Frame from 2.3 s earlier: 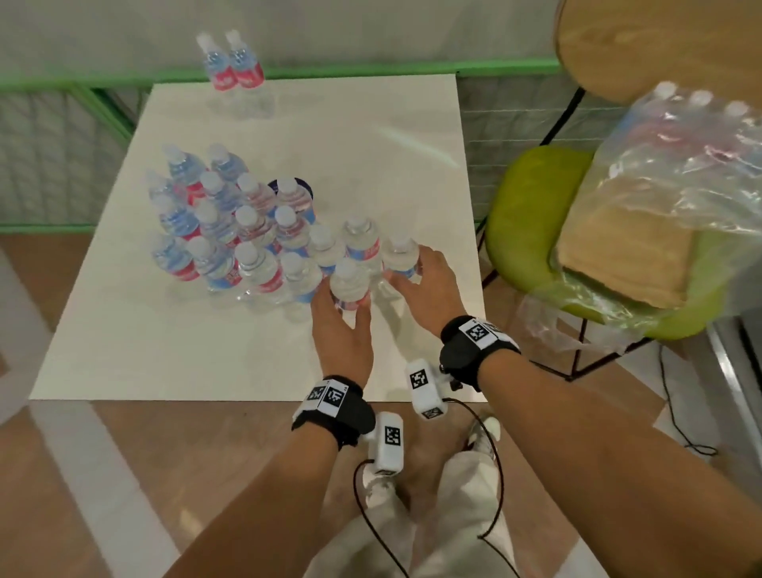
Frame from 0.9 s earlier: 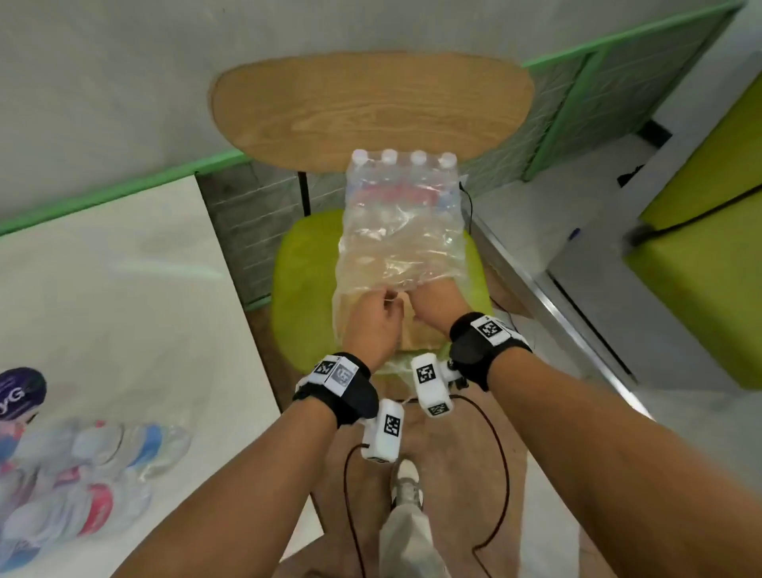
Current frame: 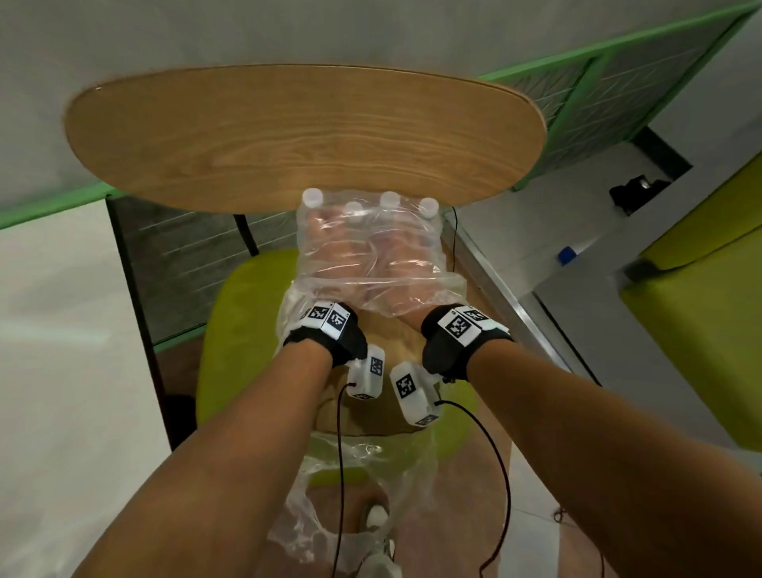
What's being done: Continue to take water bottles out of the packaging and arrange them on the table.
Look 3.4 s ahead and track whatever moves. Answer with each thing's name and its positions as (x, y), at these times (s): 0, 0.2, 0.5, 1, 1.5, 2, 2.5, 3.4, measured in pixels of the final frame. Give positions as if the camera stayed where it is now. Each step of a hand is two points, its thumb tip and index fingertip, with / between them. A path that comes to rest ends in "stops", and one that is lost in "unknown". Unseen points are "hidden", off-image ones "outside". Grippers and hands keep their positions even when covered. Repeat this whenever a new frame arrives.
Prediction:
clear plastic packaging wrap: (371, 262) (372, 265) (369, 274) (360, 285) (369, 311) (369, 334) stops
small water bottle: (354, 232) (352, 255) (343, 283) (326, 311) (341, 423) outside outside outside
small water bottle: (391, 226) (386, 226) (383, 225) (375, 256) (392, 360) (194, 551) outside hidden
left hand: (352, 345)/(349, 311) (340, 377)/(344, 328) (345, 410)/(346, 342) (337, 387)/(331, 384) (347, 436)/(339, 414) outside outside outside
right hand: (429, 359)/(399, 314) (421, 355)/(400, 308) (408, 341)/(390, 284) (389, 315)/(385, 286) (377, 426)/(370, 430) outside/(189, 555) outside outside

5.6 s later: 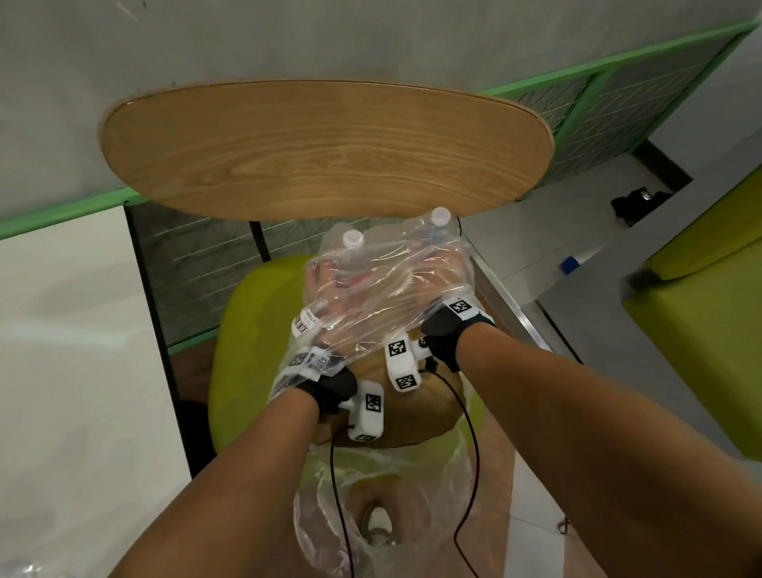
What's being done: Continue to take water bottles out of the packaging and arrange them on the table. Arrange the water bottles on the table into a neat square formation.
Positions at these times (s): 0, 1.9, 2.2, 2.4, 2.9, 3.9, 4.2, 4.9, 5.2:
clear plastic packaging wrap: hidden (374, 310) (364, 301) (361, 299) (372, 293) stops
small water bottle: hidden (351, 377) (309, 354) (294, 364) (224, 524) outside outside hidden hidden
small water bottle: hidden (374, 310) (353, 383) (346, 433) (313, 514) outside outside hidden hidden

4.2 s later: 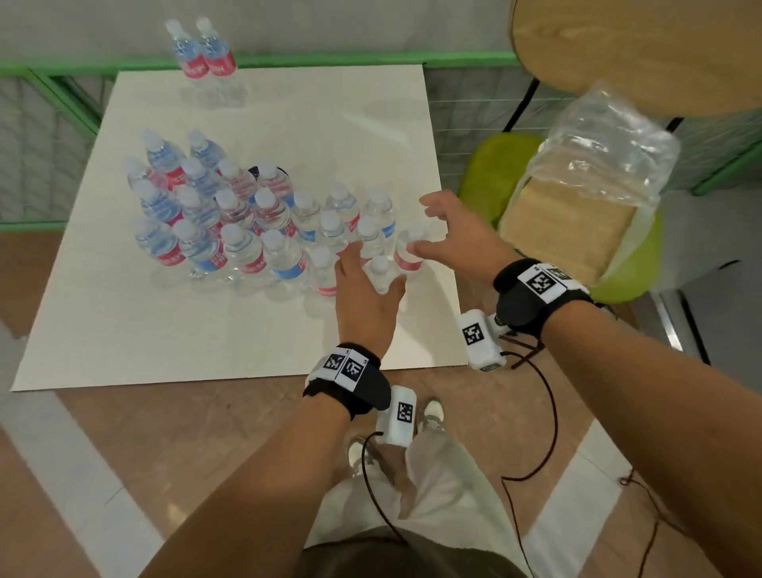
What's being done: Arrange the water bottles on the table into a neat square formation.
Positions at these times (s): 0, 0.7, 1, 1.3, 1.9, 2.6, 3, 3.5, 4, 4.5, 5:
small water bottle: (166, 158) (166, 158) (166, 158) (165, 158) (179, 129) (250, 51) (251, 51) (248, 62) (249, 64) (265, 67) (265, 67)
small water bottle: (206, 151) (206, 151) (206, 151) (195, 154) (210, 127) (277, 47) (276, 47) (269, 52) stops
left hand: (400, 278)/(360, 245) (155, 71)/(162, 72) (144, 105)/(138, 99) (157, 150)/(157, 134) (169, 110)/(170, 100) (241, 22)/(246, 14) (245, 26)/(248, 16) (240, 36)/(243, 28) (239, 35)/(242, 27) outside (196, 109)/(198, 99)
right hand: (411, 247)/(423, 203) (198, 99)/(203, 94) (164, 119)/(163, 106) (184, 138)/(183, 130) (202, 100)/(203, 92) (273, 19)/(274, 14) (275, 23)/(275, 15) (265, 30)/(267, 21) (266, 34)/(270, 23) (257, 13)/outside (207, 107)/(220, 104)

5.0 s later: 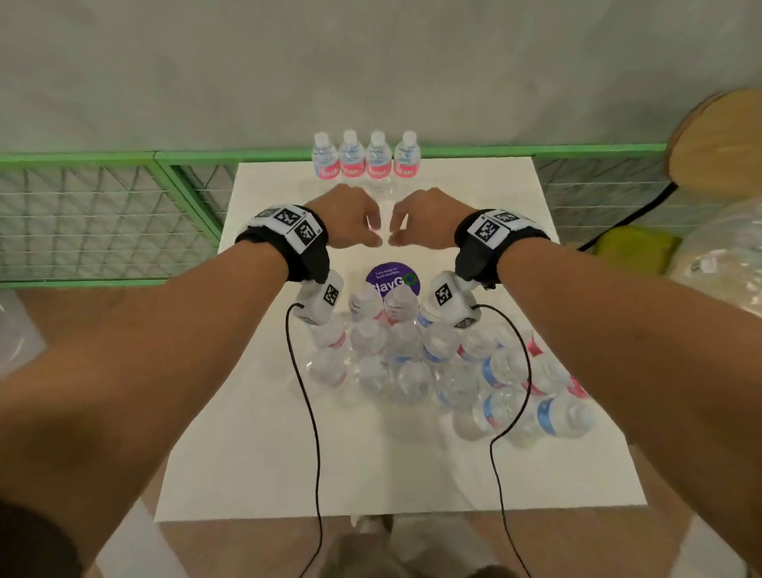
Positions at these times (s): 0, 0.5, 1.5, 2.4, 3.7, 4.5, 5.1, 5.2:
small water bottle: (366, 303) (370, 295) (438, 159) (432, 167) (435, 159) stops
small water bottle: (400, 304) (392, 300) (469, 162) (459, 164) stops
small water bottle: (312, 303) (312, 303) (312, 303) (312, 303) (312, 303) (305, 306) (307, 252) (310, 231)
small water bottle: (328, 328) (328, 328) (328, 328) (328, 328) (328, 328) (327, 322) (348, 252) (350, 228)
left hand: (381, 240)/(375, 226) (367, 304)/(369, 290) (444, 142)/(446, 135) (442, 147)/(439, 134) (436, 105)/(426, 95) (307, 307)/(311, 283) (304, 236)/(302, 226) (309, 214)/(307, 204)
right hand: (391, 238)/(397, 231) (402, 300)/(401, 285) (478, 145)/(475, 134) (465, 141)/(465, 130) (460, 110)/(474, 91) (319, 330)/(317, 309) (343, 238)/(346, 223) (347, 210)/(351, 198)

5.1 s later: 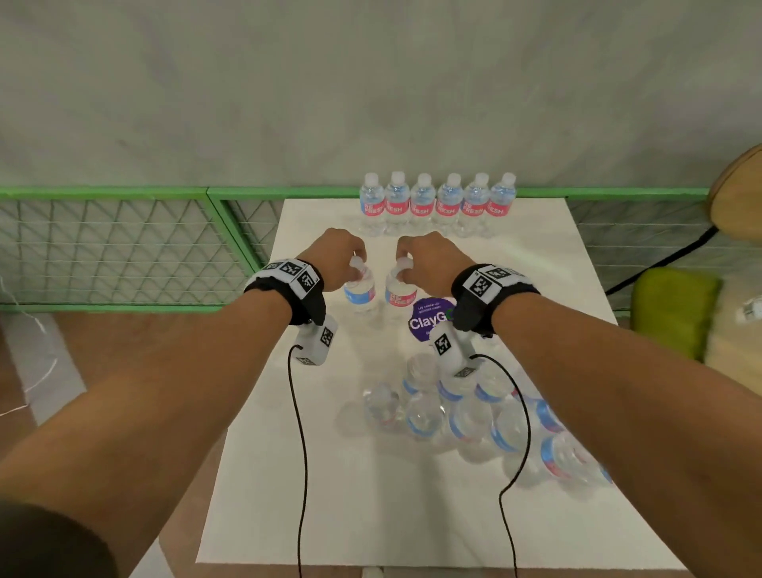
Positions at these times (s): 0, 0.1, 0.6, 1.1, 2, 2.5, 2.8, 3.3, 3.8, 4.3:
small water bottle: (360, 286) (362, 266) (372, 227) (376, 220) (376, 217) (376, 216) (380, 233) (380, 233) (380, 233) hidden
small water bottle: (401, 287) (403, 263) (402, 225) (401, 220) (399, 216) (405, 224) stops
small water bottle: hidden hidden (420, 373) (420, 373) (420, 373) (420, 373) (420, 373) (420, 373) (420, 364) (427, 242)
small water bottle: hidden hidden (479, 348) (479, 348) (479, 348) (479, 348) (479, 348) (479, 348) (484, 338) (471, 245)
left hand: (361, 271)/(359, 261) (365, 250)/(362, 240) (374, 210)/(375, 202) (381, 206)/(377, 190) (374, 201)/(375, 193) (379, 203)/(372, 183) (404, 213)/(394, 206) (429, 365)/(431, 344) (427, 355)/(425, 346) (430, 226)/(430, 225)
right hand: (401, 274)/(403, 260) (404, 248)/(407, 236) (401, 204)/(406, 193) (400, 208)/(403, 189) (401, 205)/(408, 195) (412, 203)/(423, 184) (440, 229)/(451, 225) (481, 338)/(487, 325) (494, 333)/(494, 318) (478, 232)/(479, 219)

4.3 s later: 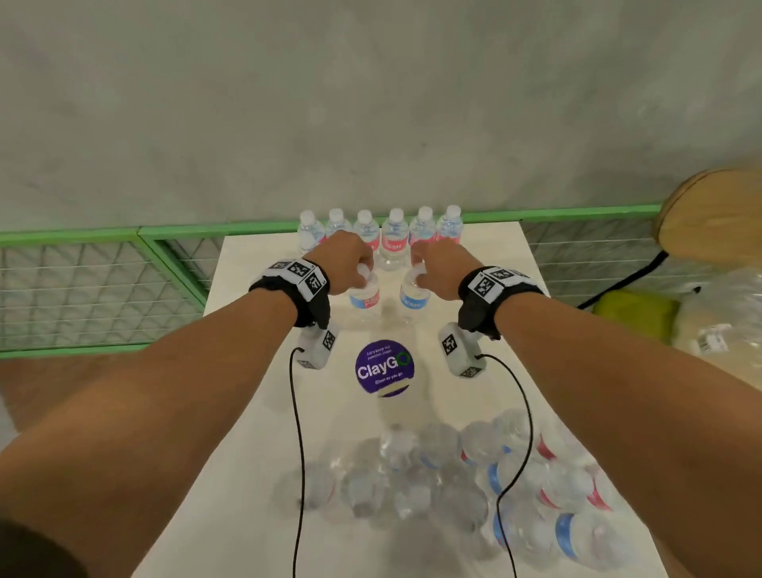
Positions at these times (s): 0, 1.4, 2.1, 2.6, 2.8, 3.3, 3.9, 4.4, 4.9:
small water bottle: (364, 290) (371, 262) (370, 263) (370, 263) (370, 263) (370, 263) (367, 256) stops
small water bottle: (414, 290) (399, 265) (398, 264) (398, 263) (397, 263) (396, 262) (396, 253) stops
left hand: (363, 276)/(364, 273) (370, 243)/(374, 233) (377, 242)/(370, 231) (373, 243)/(369, 233) (372, 243)/(372, 233) (374, 244)/(369, 233) (374, 244)/(364, 229) (400, 412)/(396, 380) (399, 456)/(410, 432)
right hand: (417, 278)/(418, 264) (401, 241)/(401, 234) (395, 240)/(406, 230) (396, 239)/(405, 234) (400, 240)/(400, 235) (396, 240)/(403, 235) (404, 233)/(424, 211) (425, 404)/(439, 393) (444, 453)/(441, 427)

